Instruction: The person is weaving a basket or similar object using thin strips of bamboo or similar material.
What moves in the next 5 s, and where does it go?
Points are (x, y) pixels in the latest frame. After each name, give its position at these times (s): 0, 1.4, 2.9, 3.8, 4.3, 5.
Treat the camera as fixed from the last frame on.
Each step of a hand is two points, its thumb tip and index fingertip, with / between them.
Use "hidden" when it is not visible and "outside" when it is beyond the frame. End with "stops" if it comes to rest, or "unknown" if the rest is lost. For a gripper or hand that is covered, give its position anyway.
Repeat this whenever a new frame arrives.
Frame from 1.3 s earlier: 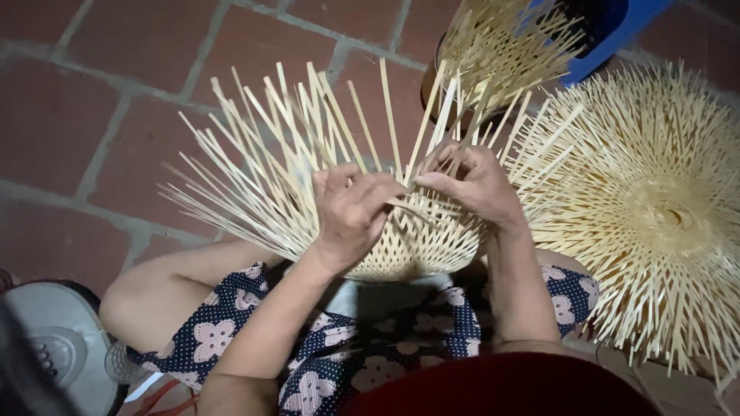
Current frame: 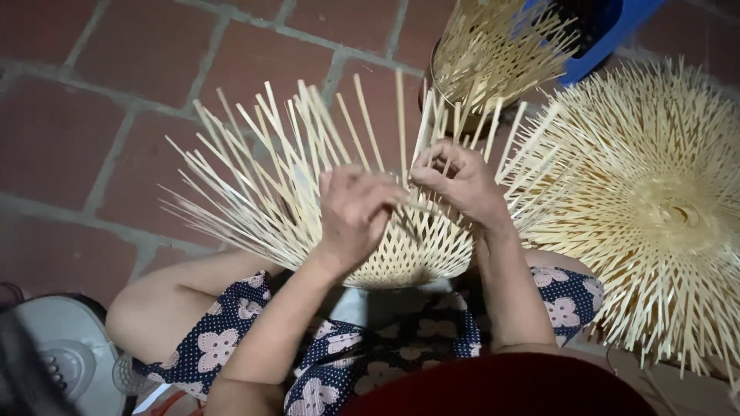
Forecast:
left hand: (405, 199)/(399, 186) (411, 204)/(398, 171) (403, 186)/(416, 175) (410, 195)/(420, 197) (405, 192)/(420, 184) (411, 196)/(403, 186)
right hand: (418, 176)/(419, 173) (443, 161)/(436, 160) (445, 161)/(439, 126) (410, 170)/(420, 161) (418, 152)/(429, 131) (431, 201)/(434, 181)

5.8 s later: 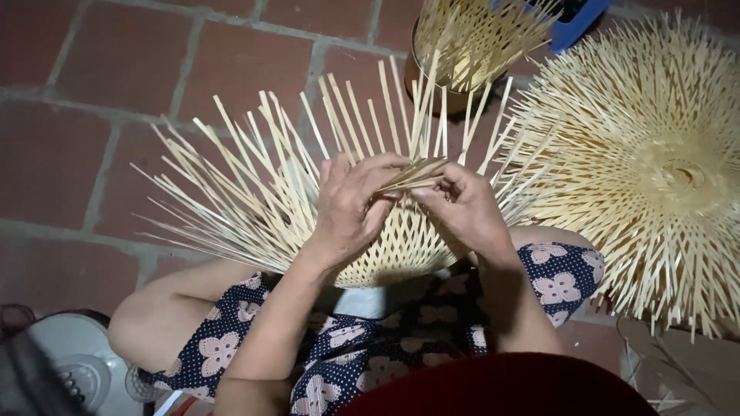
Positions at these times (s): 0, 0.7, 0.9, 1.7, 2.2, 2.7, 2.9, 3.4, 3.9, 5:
partly woven bamboo basket: (379, 220) (382, 220) (379, 218) (379, 218) (378, 217) (376, 217) (375, 215) (373, 214) (373, 216) (370, 197)
left hand: (391, 186)/(404, 174) (401, 190)/(411, 175) (393, 189)/(396, 174) (393, 185)/(380, 168) (393, 190)/(377, 175) (389, 192)/(376, 186) (385, 188)/(384, 186) (382, 186)/(382, 186) (384, 183)/(376, 180) (333, 211)/(324, 188)
right hand: (418, 193)/(413, 187) (398, 171)/(399, 154) (409, 176)/(412, 172) (402, 169)/(407, 161) (400, 167)/(404, 159) (401, 170)/(404, 157) (396, 158)/(398, 129) (389, 157)/(389, 141) (379, 170)/(384, 160) (473, 164)/(479, 153)

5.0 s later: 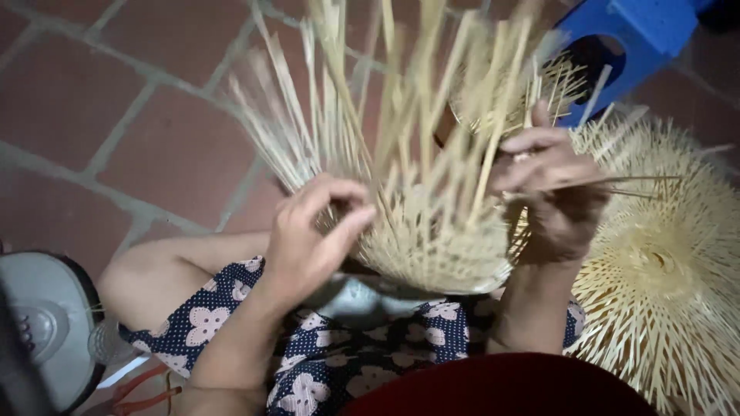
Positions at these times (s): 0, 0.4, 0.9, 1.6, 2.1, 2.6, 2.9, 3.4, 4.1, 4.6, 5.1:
partly woven bamboo basket: (410, 202) (391, 213) (380, 216) (382, 221) (378, 221) (381, 223) (386, 228) (388, 223) (390, 225) (387, 224) (378, 216)
left hand: (368, 208)/(364, 184) (371, 194)/(367, 179) (374, 189)/(369, 172) (371, 207)/(368, 192) (373, 209)/(368, 179) (379, 208)/(350, 160) (378, 221)/(367, 212) (387, 211)/(384, 202) (405, 198)/(403, 193) (409, 212)/(418, 214) (414, 215)/(424, 216)
right hand: (520, 193)/(528, 184) (462, 153)/(465, 158) (452, 151)/(455, 158) (439, 151)/(437, 152) (437, 152)/(436, 154) (438, 157)/(437, 150) (435, 162)/(433, 164) (433, 153)/(439, 167) (440, 133)/(444, 139) (440, 179)/(453, 164) (446, 186)/(457, 158)

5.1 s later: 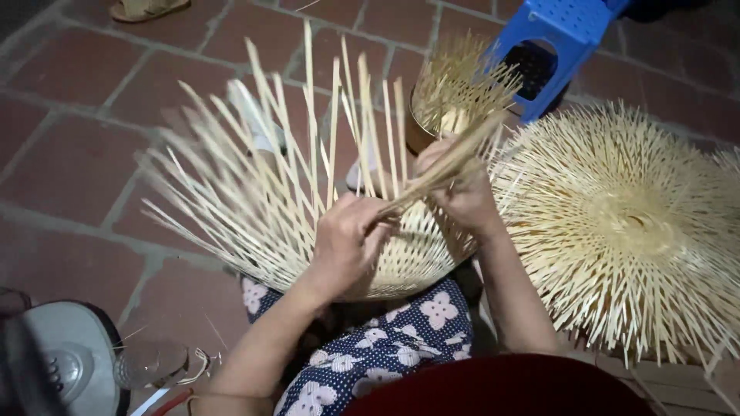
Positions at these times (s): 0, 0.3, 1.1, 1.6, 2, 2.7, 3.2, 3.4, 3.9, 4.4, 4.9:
partly woven bamboo basket: (358, 222) (350, 230) (344, 231) (346, 228) (349, 231) (347, 231) (350, 232) (350, 230) (351, 229) (348, 220) (338, 225)
left hand: (392, 217)/(400, 216) (400, 238)/(395, 225) (386, 231)/(387, 229) (380, 226)/(381, 226) (383, 232)/(380, 224) (385, 228)/(383, 222) (388, 232)/(380, 216) (387, 227)/(391, 228) (383, 223)/(369, 208) (329, 205)/(319, 174) (336, 220)/(335, 209)
right hand: (413, 185)/(421, 160) (403, 206)/(405, 183) (396, 178)/(397, 161) (397, 199)/(400, 196) (397, 187)/(404, 175) (393, 204)/(401, 199) (393, 193)/(397, 171) (384, 199)/(388, 183) (395, 213)/(398, 197) (396, 180)/(409, 181) (397, 175)/(412, 180)

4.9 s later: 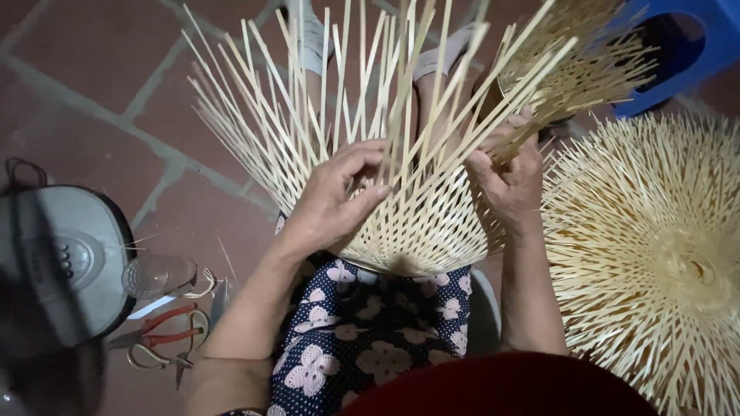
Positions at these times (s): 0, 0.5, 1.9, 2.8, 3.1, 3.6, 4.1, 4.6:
partly woven bamboo basket: (387, 191) (385, 192) (399, 203) (391, 205) (394, 205) (392, 202) stops
left hand: (387, 186)/(389, 173) (386, 189)/(382, 182) (428, 214)/(432, 206) (420, 196)/(419, 195) (418, 207)/(414, 202) (425, 206)/(431, 208) (420, 200)/(416, 191) (416, 201)/(426, 202)
right hand: (467, 152)/(478, 160) (467, 154)/(479, 159) (447, 177)/(454, 166) (446, 196)/(453, 185) (457, 166)/(462, 166) (443, 178)/(448, 164) (458, 189)/(460, 178) (443, 169)/(450, 161)

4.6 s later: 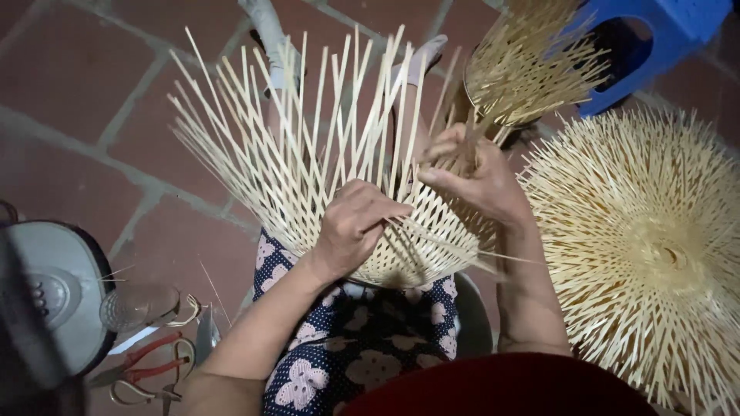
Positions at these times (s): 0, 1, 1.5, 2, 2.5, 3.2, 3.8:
left hand: (400, 208)/(409, 208) (395, 209)/(394, 207) (399, 211)/(402, 208) (394, 204)/(391, 198) (354, 181)/(350, 148) (371, 179)/(375, 147) (373, 181)/(378, 129)
right hand: (423, 175)/(429, 166) (421, 149)/(446, 153) (400, 169)/(414, 159) (418, 171)/(422, 149) (456, 148)/(457, 147) (454, 128)/(455, 137) (446, 132)/(448, 142)

